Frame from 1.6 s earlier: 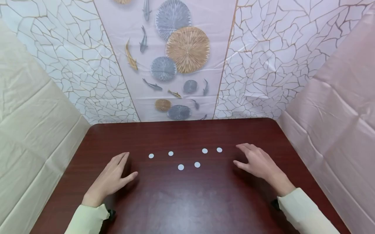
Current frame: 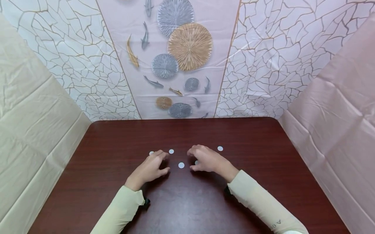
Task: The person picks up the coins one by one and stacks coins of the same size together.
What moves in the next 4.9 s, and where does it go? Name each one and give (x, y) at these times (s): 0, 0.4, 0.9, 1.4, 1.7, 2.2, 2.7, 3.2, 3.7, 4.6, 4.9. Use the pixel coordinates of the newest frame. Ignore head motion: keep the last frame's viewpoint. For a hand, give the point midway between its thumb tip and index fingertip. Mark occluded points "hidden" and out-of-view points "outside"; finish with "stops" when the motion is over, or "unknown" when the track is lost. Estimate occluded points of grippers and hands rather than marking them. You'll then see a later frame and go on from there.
silver coin: (181, 165) (181, 165) (181, 165) (181, 165) (181, 165) (180, 165) (179, 169) (177, 173) (176, 176) stops
left hand: (173, 162) (178, 164) (182, 165) (183, 165) (182, 165) (183, 166) (181, 169) (179, 173) (177, 176) stops
right hand: (193, 161) (188, 164) (188, 166) (188, 166) (187, 166) (187, 167) (187, 170) (185, 175) (183, 177) (201, 163) (202, 163)

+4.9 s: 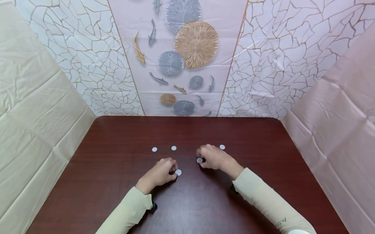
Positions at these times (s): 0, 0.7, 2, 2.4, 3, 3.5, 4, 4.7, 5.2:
silver coin: (199, 161) (199, 160) (198, 160) (200, 157) (197, 160) (192, 166) (185, 168) (180, 171) (179, 172)
right hand: (204, 160) (203, 160) (205, 160) (205, 158) (202, 161) (196, 166) (190, 168) (185, 171) (184, 172)

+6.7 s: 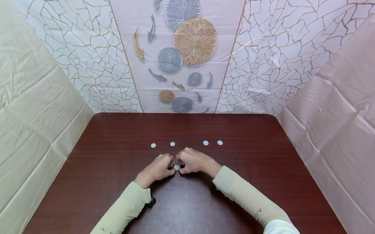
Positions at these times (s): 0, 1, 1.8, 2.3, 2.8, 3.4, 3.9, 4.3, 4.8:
right hand: (183, 167) (183, 167) (193, 159) (212, 147) (222, 142) (225, 141) stops

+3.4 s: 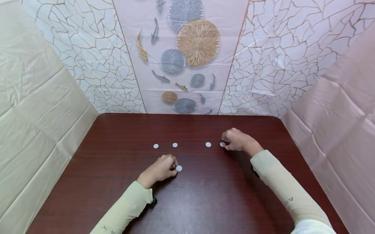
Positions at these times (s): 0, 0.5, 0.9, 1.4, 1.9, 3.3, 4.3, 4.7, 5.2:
silver coin: (223, 144) (223, 144) (222, 144) (222, 143) (223, 146) (221, 162) (219, 166) stops
left hand: (180, 168) (180, 168) (180, 168) (180, 168) (181, 168) (182, 169) (181, 169) (181, 168) (184, 154)
right hand: (227, 143) (226, 144) (228, 144) (227, 145) (228, 146) (227, 162) (225, 166) stops

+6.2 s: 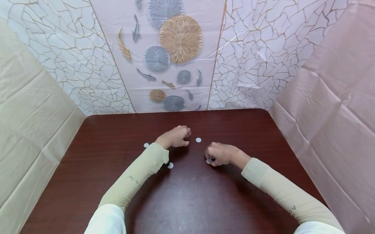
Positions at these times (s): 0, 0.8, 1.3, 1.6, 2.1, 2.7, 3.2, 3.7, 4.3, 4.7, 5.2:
silver coin: (198, 140) (198, 140) (198, 140) (199, 140) (199, 140) (200, 142) (201, 141) (199, 141) (196, 143) (196, 149) (197, 154)
left hand: (193, 138) (202, 138) (202, 141) (201, 140) (201, 140) (202, 142) (203, 142) (202, 142) (198, 144) (198, 149) (200, 154)

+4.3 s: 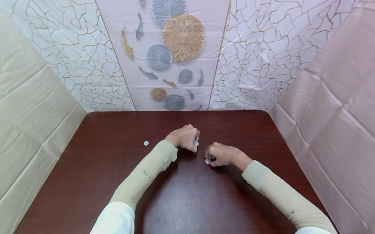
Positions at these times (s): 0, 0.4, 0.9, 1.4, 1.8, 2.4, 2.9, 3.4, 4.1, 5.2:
silver coin: (196, 143) (196, 148) (197, 154) (200, 158) (202, 160) (205, 160) stops
left hand: (198, 144) (198, 149) (200, 154) (202, 159) (204, 161) (207, 162) stops

